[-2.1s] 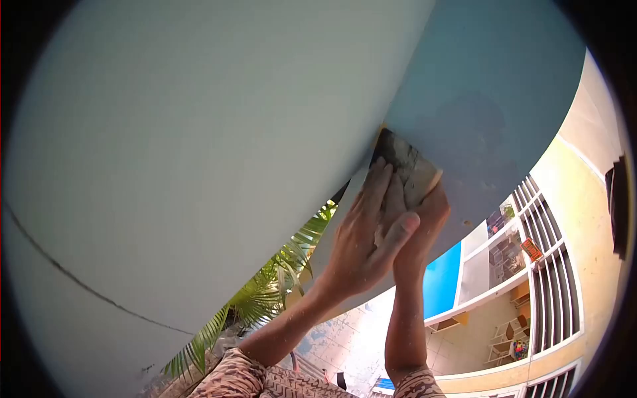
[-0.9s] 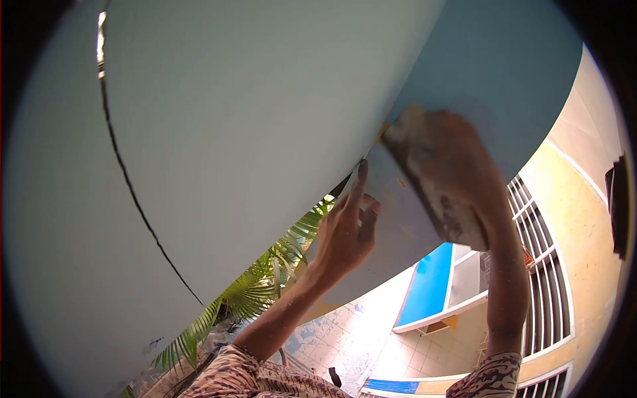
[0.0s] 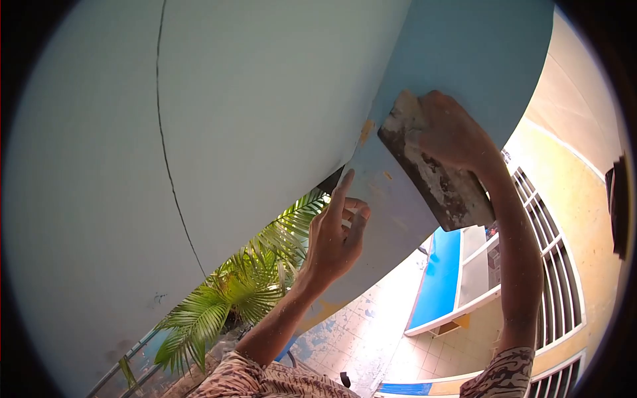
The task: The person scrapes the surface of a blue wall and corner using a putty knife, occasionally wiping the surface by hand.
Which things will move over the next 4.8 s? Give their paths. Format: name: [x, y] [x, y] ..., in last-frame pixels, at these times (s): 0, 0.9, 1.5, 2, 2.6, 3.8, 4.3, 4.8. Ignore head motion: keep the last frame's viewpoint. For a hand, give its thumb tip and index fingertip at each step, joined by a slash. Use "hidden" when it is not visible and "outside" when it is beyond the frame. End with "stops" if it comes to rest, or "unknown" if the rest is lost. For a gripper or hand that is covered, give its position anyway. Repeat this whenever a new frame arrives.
wide metal putty knife: [434, 165] [422, 173] [454, 222] [450, 191] [449, 180] [448, 182] [471, 137] [454, 160]
left hand: [364, 210]/[349, 171] [422, 254]/[402, 201] [408, 263]/[425, 215] [396, 189]/[435, 152] [420, 188]/[453, 155] [433, 185]/[457, 163] [450, 134]/[479, 113] [439, 158]/[463, 137]
right hand: [419, 136]/[424, 110] [415, 151]/[417, 128] [483, 218]/[482, 214] [483, 216]/[501, 201] [460, 206]/[475, 172] [456, 203]/[473, 176] [482, 160]/[494, 131] [464, 181]/[480, 152]

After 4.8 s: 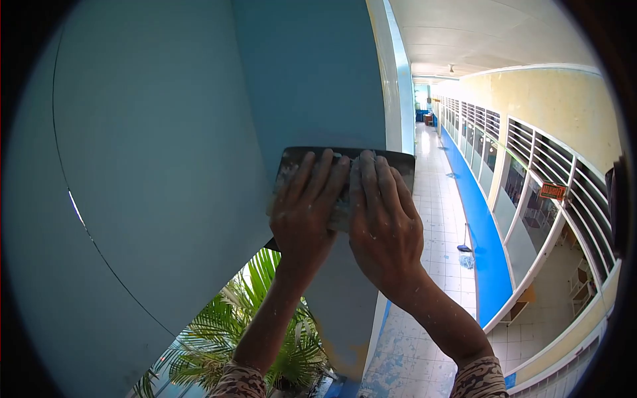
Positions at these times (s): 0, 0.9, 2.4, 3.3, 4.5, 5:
wide metal putty knife: [343, 189] [322, 118] [319, 145] [365, 361] outside [415, 385]
left hand: [336, 193]/[344, 161] [311, 133]/[315, 98] [306, 156]/[312, 121] [357, 365]/[347, 355] [388, 310]/[398, 298] [341, 259]/[282, 237]
right hand: [366, 201]/[363, 165] [336, 144]/[336, 113] [333, 163]/[332, 127] [370, 362]/[374, 332] outside outside

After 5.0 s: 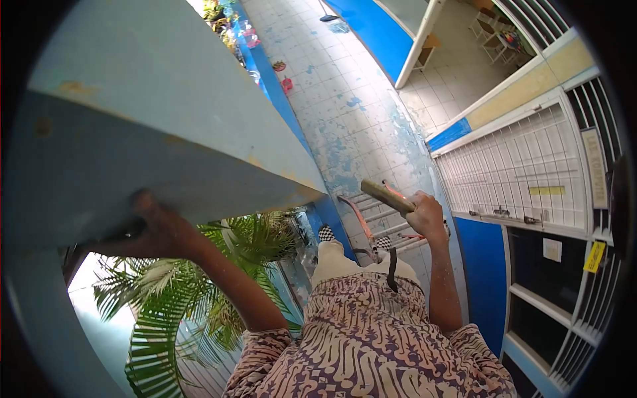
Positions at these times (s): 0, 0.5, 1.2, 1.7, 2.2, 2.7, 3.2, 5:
wide metal putty knife: [389, 197] [383, 183] [426, 173] outside [81, 340] [62, 244] [59, 232] [106, 201]
left hand: [140, 183]/[86, 233] [134, 189]/[89, 230] [98, 145]/[53, 235] unknown
right hand: [406, 211]/[408, 207] [395, 202]/[400, 200] [432, 193]/[436, 192] [429, 70]/[418, 50] [55, 286]/[27, 248] [47, 213]/[38, 175] [52, 193]/[35, 178] unknown

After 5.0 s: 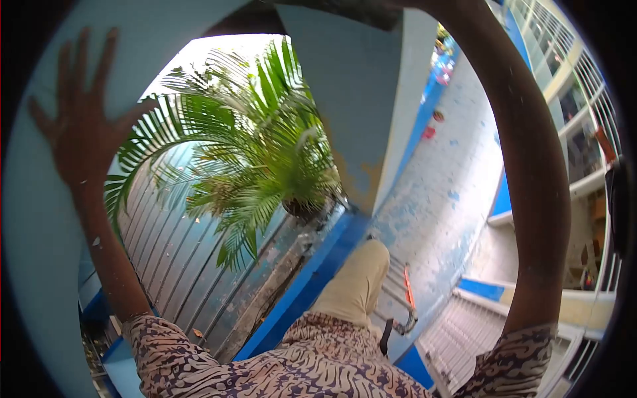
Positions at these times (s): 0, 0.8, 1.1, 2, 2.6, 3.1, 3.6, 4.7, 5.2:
wide metal putty knife: [353, 10] outside outside [314, 6] [451, 10] outside [513, 26] hidden hidden
left hand: [145, 94]/[117, 28] [142, 109]/[116, 42] [146, 122]/[121, 45] [136, 106]/[125, 40] [137, 106]/[128, 44] [140, 101]/[131, 41] [139, 104]/[131, 42] [141, 105]/[138, 46] [141, 107]/[140, 53]
right hand: outside outside outside [354, 13]/[363, 6] [434, 21]/[438, 35] outside [506, 10]/[508, 21] unknown

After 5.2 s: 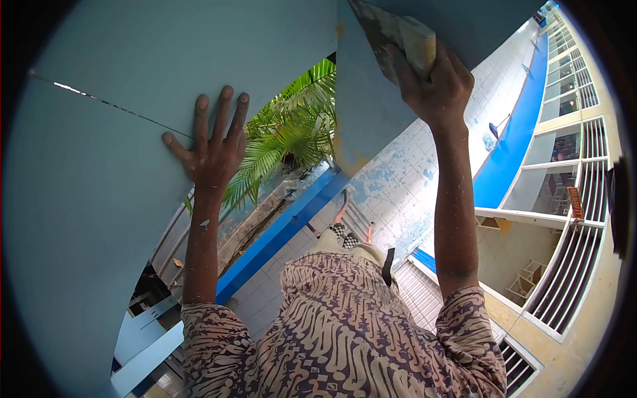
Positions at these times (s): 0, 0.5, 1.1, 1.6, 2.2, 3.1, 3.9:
wide metal putty knife: [396, 42] [396, 49] [402, 64] [401, 63] [401, 53] [401, 51] [435, 80]
right hand: [394, 49]/[413, 42] [394, 60]/[412, 42] [396, 49]/[416, 37] [398, 50]/[413, 30] [392, 56]/[419, 40] [391, 59]/[415, 46] [439, 74]/[460, 65]

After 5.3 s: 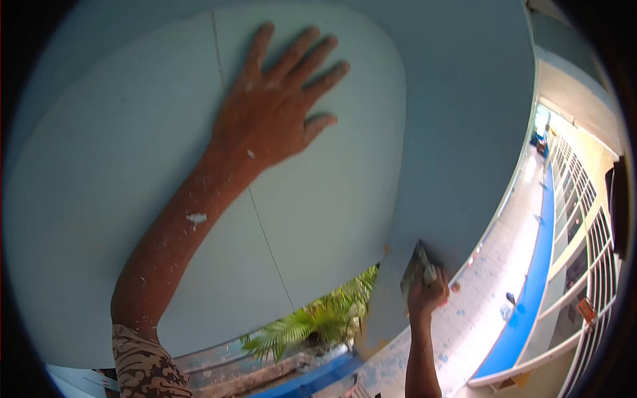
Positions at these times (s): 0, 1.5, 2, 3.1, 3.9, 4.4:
wide metal putty knife: [418, 272] [400, 267] [397, 257] [389, 254] stops
left hand: [329, 121]/[345, 74] [348, 189]/[363, 160] [353, 176]/[363, 144] [347, 184]/[360, 157] [350, 184]/[362, 157] [354, 190]/[363, 161]
right hand: [420, 265]/[426, 269] [404, 255]/[413, 255] [400, 250]/[409, 246] [392, 251]/[399, 249] [391, 258]/[396, 262] [388, 256]/[393, 262]

